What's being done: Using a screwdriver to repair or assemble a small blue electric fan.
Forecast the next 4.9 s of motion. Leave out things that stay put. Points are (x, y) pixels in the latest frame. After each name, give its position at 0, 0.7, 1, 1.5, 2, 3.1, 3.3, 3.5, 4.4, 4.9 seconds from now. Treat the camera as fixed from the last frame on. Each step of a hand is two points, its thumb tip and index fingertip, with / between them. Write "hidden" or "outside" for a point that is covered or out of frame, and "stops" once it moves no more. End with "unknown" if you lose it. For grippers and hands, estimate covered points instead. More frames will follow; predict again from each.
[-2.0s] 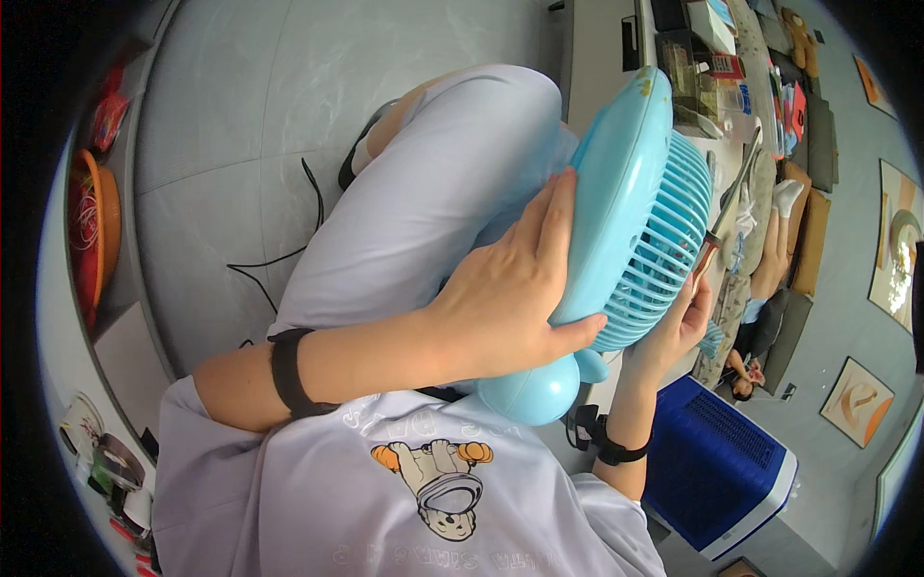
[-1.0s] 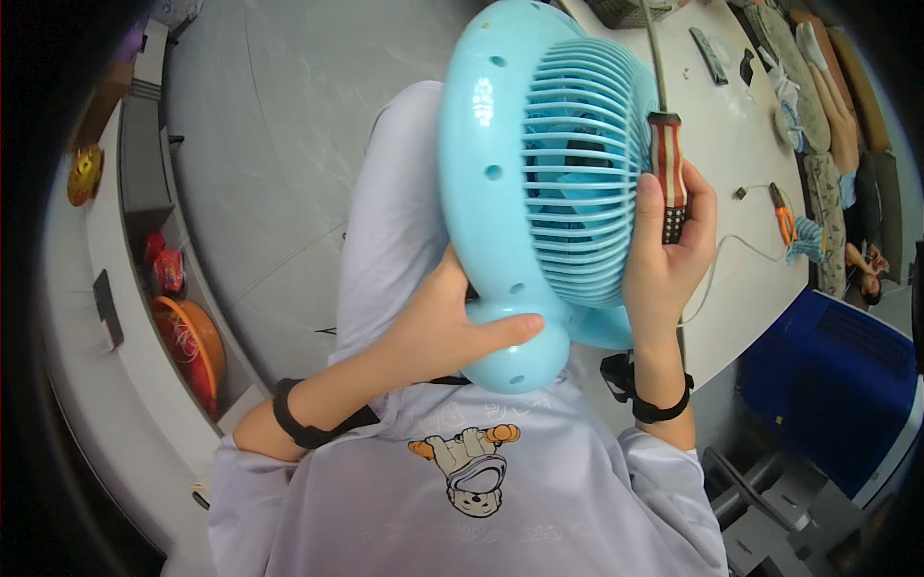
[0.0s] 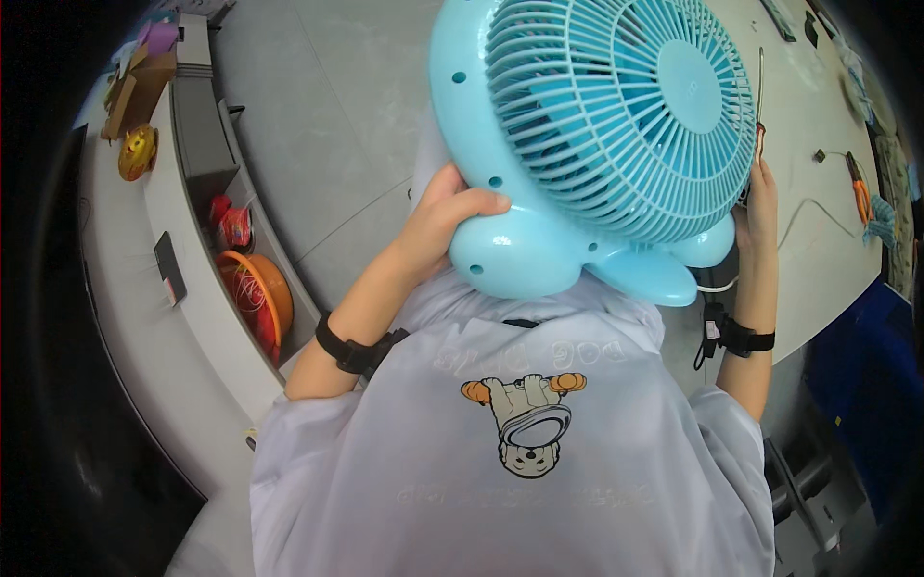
light blue electric fan: (595, 130) (539, 96) (532, 96) (515, 103) (534, 91) (494, 87) (485, 89) (480, 96) (506, 107) (517, 107)
screwdriver with stars-and-stripes handle: (759, 130) (736, 38) (793, 42) (767, 25) (821, 58) (443, 219) (443, 210) (447, 214) (496, 135) (547, 265)
left hand: (505, 196)/(516, 161) (475, 202)/(460, 168) (463, 234)/(442, 186) (474, 278)/(430, 202) (467, 226)/(461, 185) (493, 207)/(490, 174) (492, 202)/(487, 171) (493, 205)/(490, 166) (493, 202)/(493, 160) (482, 218)/(481, 167)
right hand: (750, 146)/(737, 139) (732, 61)/(738, 66) (778, 52)/(786, 61) (750, 33)/(755, 35) (777, 60)/(783, 59) (486, 219)/(468, 208) (491, 213)/(470, 202) (487, 212)/(464, 203) (519, 190)/(540, 146) (635, 325)/(601, 306)

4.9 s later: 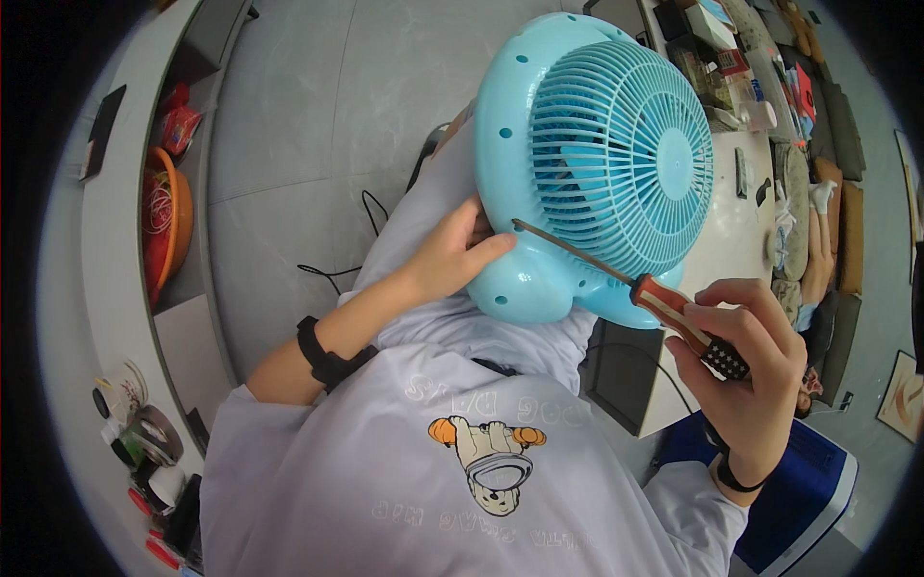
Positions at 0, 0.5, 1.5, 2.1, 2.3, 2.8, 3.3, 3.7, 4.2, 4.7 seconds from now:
screwdriver with stars-and-stripes handle: (640, 288) (627, 278) (613, 233) (610, 252) (607, 260) (583, 288) (579, 274) (583, 280) (610, 243) (584, 251)
right hand: (682, 339)/(698, 315) (683, 343)/(693, 308) (657, 281)/(700, 218) (677, 368)/(694, 351) (657, 401)/(667, 367) (633, 466)/(616, 384) (621, 442)/(649, 418) (602, 405)/(637, 437) (650, 313)/(696, 250) (623, 322)/(654, 274)

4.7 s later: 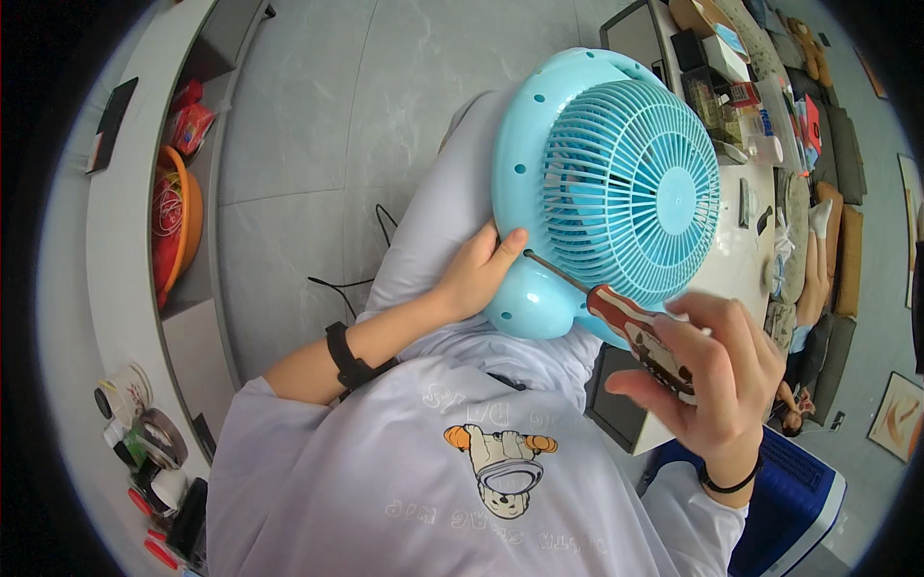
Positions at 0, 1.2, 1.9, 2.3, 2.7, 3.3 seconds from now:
left hand: (524, 224)/(530, 215) (574, 82)/(523, 88) (551, 281)/(543, 223) (557, 267)/(553, 224) (565, 265)/(537, 230) (568, 264)/(537, 229)
right hand: (633, 361)/(664, 326) (640, 376)/(651, 330) (666, 357)/(661, 320) (658, 344)/(664, 315) (676, 329)/(676, 286) (632, 357)/(676, 298)

